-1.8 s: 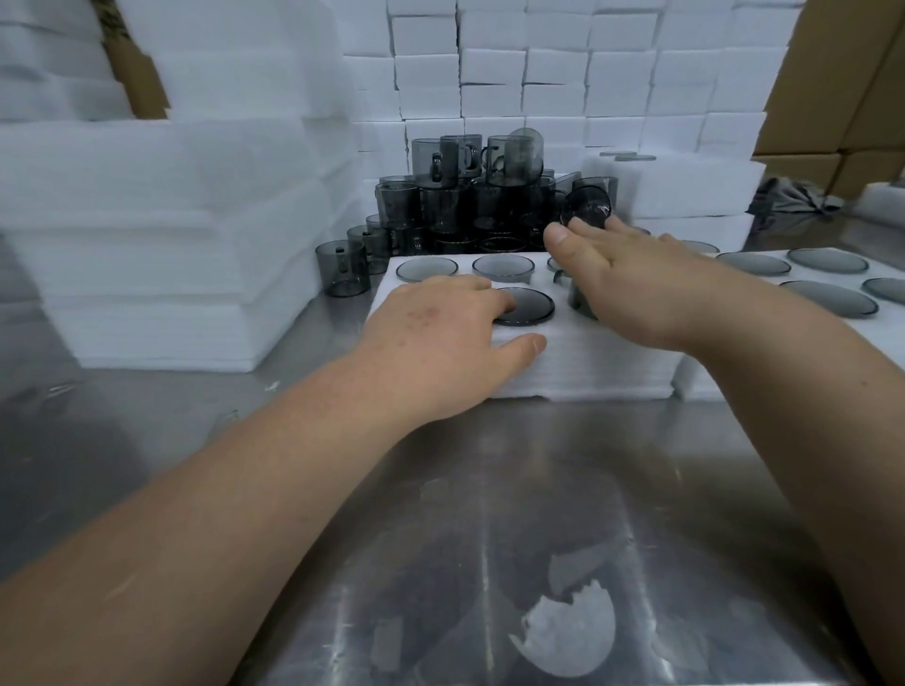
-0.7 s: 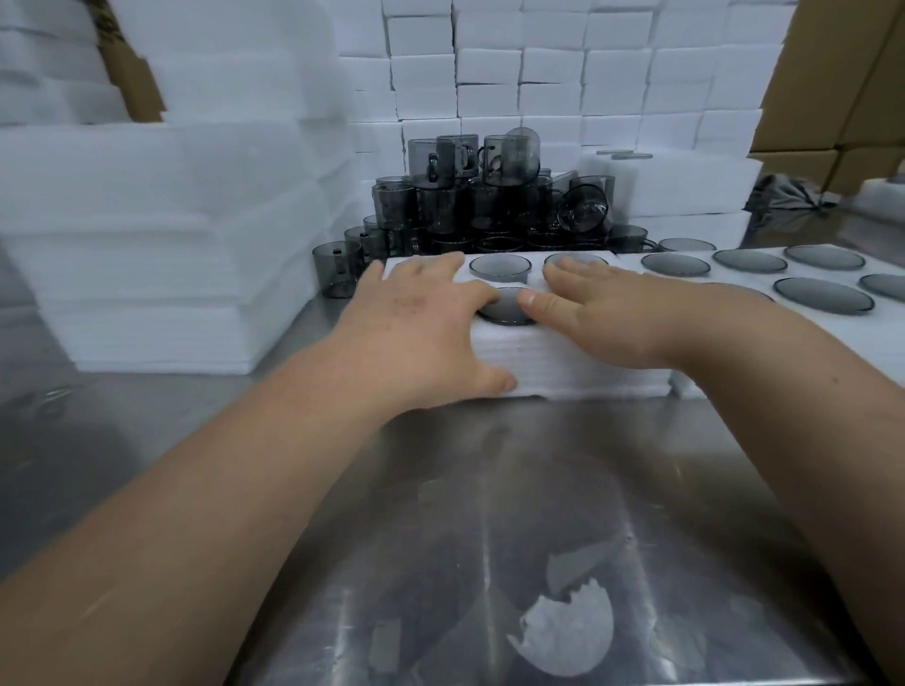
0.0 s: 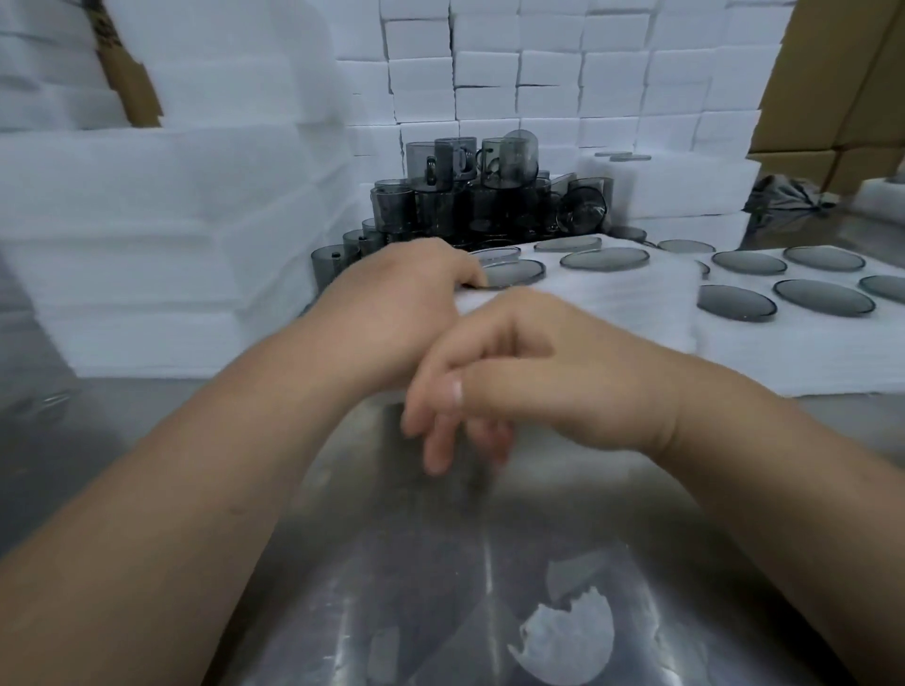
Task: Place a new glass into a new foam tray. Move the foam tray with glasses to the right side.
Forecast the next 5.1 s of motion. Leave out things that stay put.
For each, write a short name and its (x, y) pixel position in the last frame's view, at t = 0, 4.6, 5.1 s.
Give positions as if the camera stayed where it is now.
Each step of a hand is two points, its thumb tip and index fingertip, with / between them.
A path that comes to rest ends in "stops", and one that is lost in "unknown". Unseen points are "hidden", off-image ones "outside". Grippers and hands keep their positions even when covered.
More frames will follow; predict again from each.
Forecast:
white foam tray filled with glasses: (566, 290) (821, 250) (819, 252)
left hand: (481, 326)/(481, 313) (738, 349)/(662, 291) (715, 323)/(695, 318)

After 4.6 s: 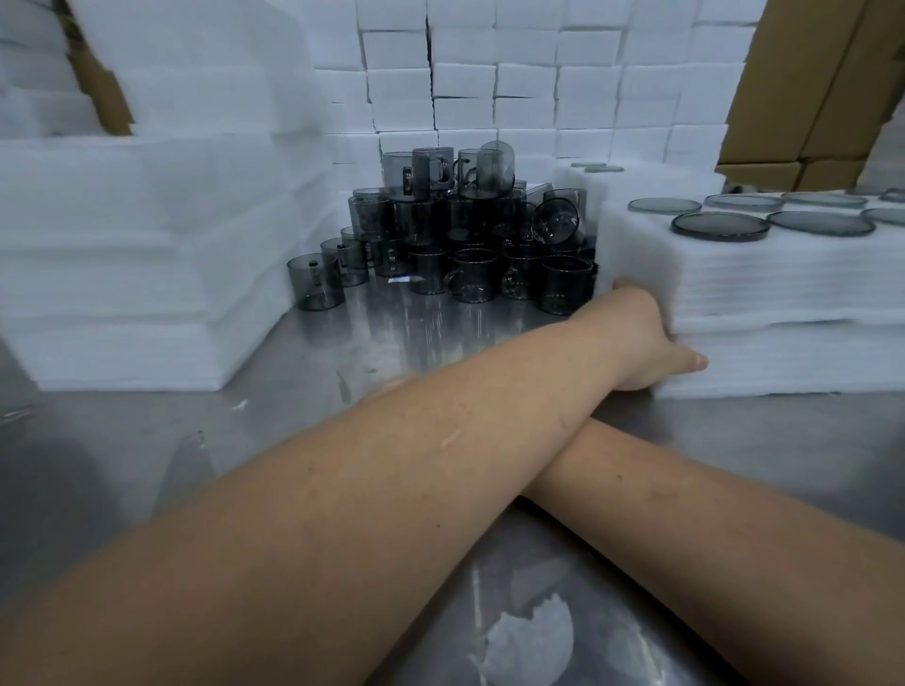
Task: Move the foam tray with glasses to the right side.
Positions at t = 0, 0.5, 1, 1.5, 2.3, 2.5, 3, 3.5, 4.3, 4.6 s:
white slotted foam tray: (134, 191) (134, 191) (134, 191) (134, 191) (134, 191) (134, 191) (134, 191) hidden hidden (297, 199)
smoked glass mug: (406, 174) (406, 174) (406, 174) (422, 165) (434, 167) (422, 176) stops
left hand: (700, 357)/(630, 301) (679, 332)/(661, 326) (467, 222)/(474, 145) (422, 214)/(405, 159) (421, 202)/(437, 142) unknown

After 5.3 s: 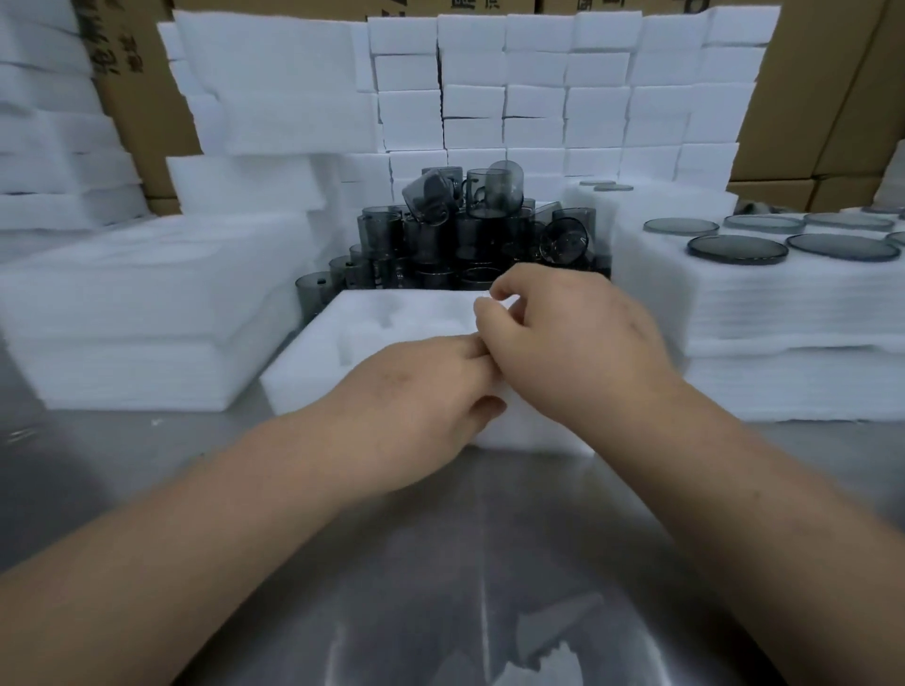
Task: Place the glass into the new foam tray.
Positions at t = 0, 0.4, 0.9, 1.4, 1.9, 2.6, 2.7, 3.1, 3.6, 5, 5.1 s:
white slotted foam tray: (424, 354) (451, 363) stops
smoked glass mug: (428, 198) (428, 198) (428, 198) (428, 198) (437, 192) (426, 184) (424, 232) (422, 275) (430, 288) (435, 298) (438, 297)
left hand: (506, 388)/(528, 366) (382, 302)/(376, 292) (412, 255)/(401, 273) (438, 213)/(417, 132) (435, 224)/(417, 179) (425, 186)/(406, 192) (415, 235)/(398, 244) (422, 289)/(396, 266) (419, 290)/(411, 251) (431, 303)/(410, 285) (450, 318)/(410, 280)
right hand: (478, 282)/(477, 283) (509, 289)/(517, 299) (436, 336)/(443, 328) (435, 343)/(443, 330) (435, 342)/(445, 336) (440, 337)/(457, 330) (451, 322)/(457, 292) (432, 314)/(455, 214) (423, 342)/(451, 217) (484, 266)/(458, 306) (481, 263)/(454, 304)

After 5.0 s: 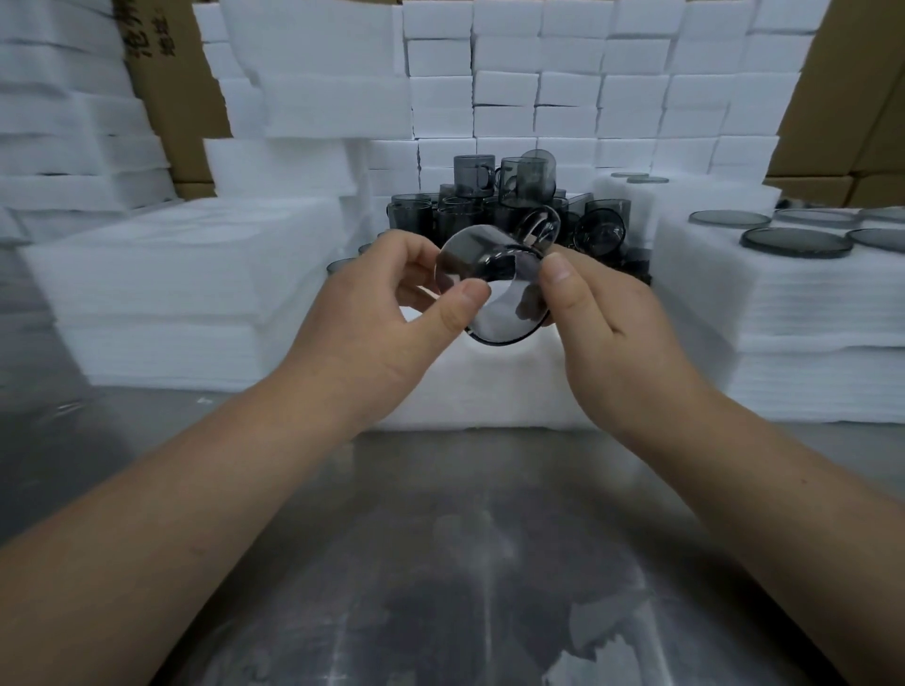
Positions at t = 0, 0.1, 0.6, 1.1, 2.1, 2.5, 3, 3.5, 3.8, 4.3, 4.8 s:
smoked glass mug: (491, 283) (492, 282) (479, 263) (392, 227) (407, 263) (410, 274) (419, 288) stops
left hand: (489, 287)/(462, 270) (506, 303)/(462, 265) (494, 323)/(455, 231) (420, 273)/(360, 220) (356, 263)/(389, 261) (351, 276)/(389, 271) (429, 257)/(440, 238) (426, 270)/(454, 243) (430, 274)/(454, 257) (446, 288)/(450, 261) (457, 314)/(452, 279)
right hand: (545, 250)/(515, 292) (540, 248)/(508, 289) (571, 228)/(521, 259) (528, 266)/(521, 249) (486, 317)/(480, 301) (484, 317)/(479, 301) stops

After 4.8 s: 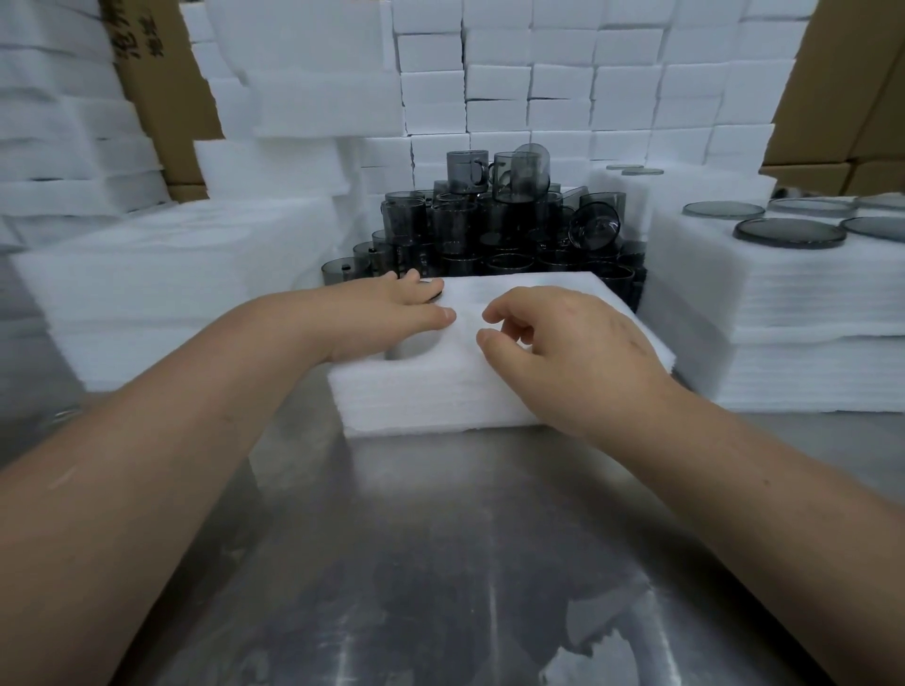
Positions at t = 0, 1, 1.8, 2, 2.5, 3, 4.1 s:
smoked glass mug: (454, 223) (462, 216) (460, 163) (447, 216) (459, 268) (445, 260) (477, 259)
left hand: (452, 312)/(447, 277) (441, 214)/(453, 169) (440, 151)/(445, 165) (409, 194)/(422, 205) (433, 244)/(437, 245) (415, 230)/(433, 231) (487, 273)/(461, 177)
right hand: (472, 318)/(468, 299) (430, 389)/(439, 300) (437, 345)/(442, 289) (469, 308)/(478, 246) (468, 306)/(496, 225) (471, 300)/(505, 216) (488, 304)/(513, 240)

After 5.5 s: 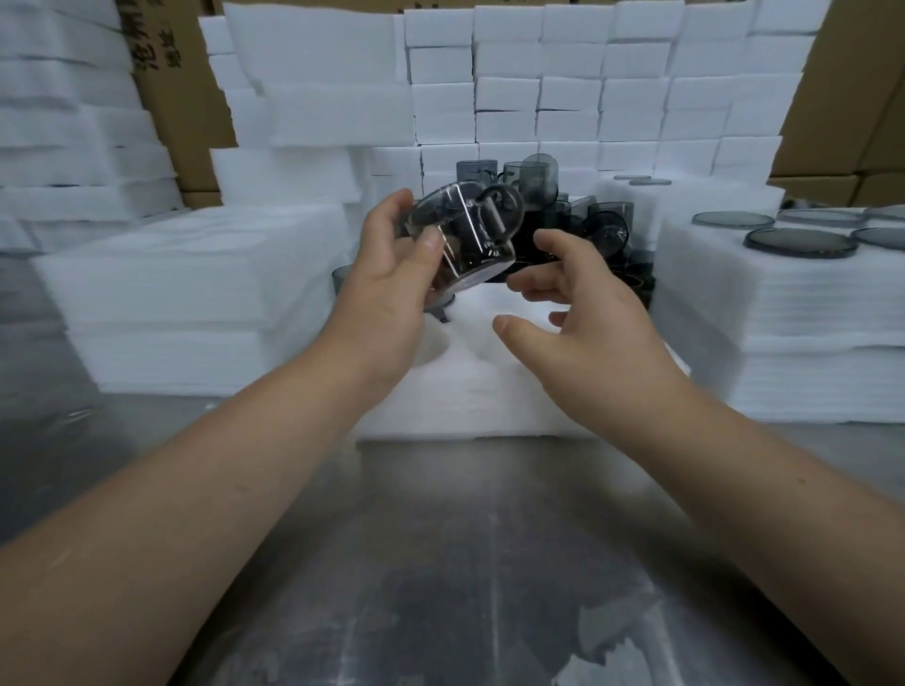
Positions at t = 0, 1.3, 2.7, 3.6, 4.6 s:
smoked glass mug: (460, 236) (480, 233) (496, 284) (504, 298) (495, 299)
left hand: (425, 223)/(426, 184) (487, 250)/(493, 190) (505, 297)/(530, 255) (532, 284)/(531, 301) (462, 280)/(464, 286)
right hand: (489, 313)/(522, 224) (604, 254)/(625, 211) (588, 243)/(610, 215) (576, 252)/(598, 222) (565, 258)/(585, 225)

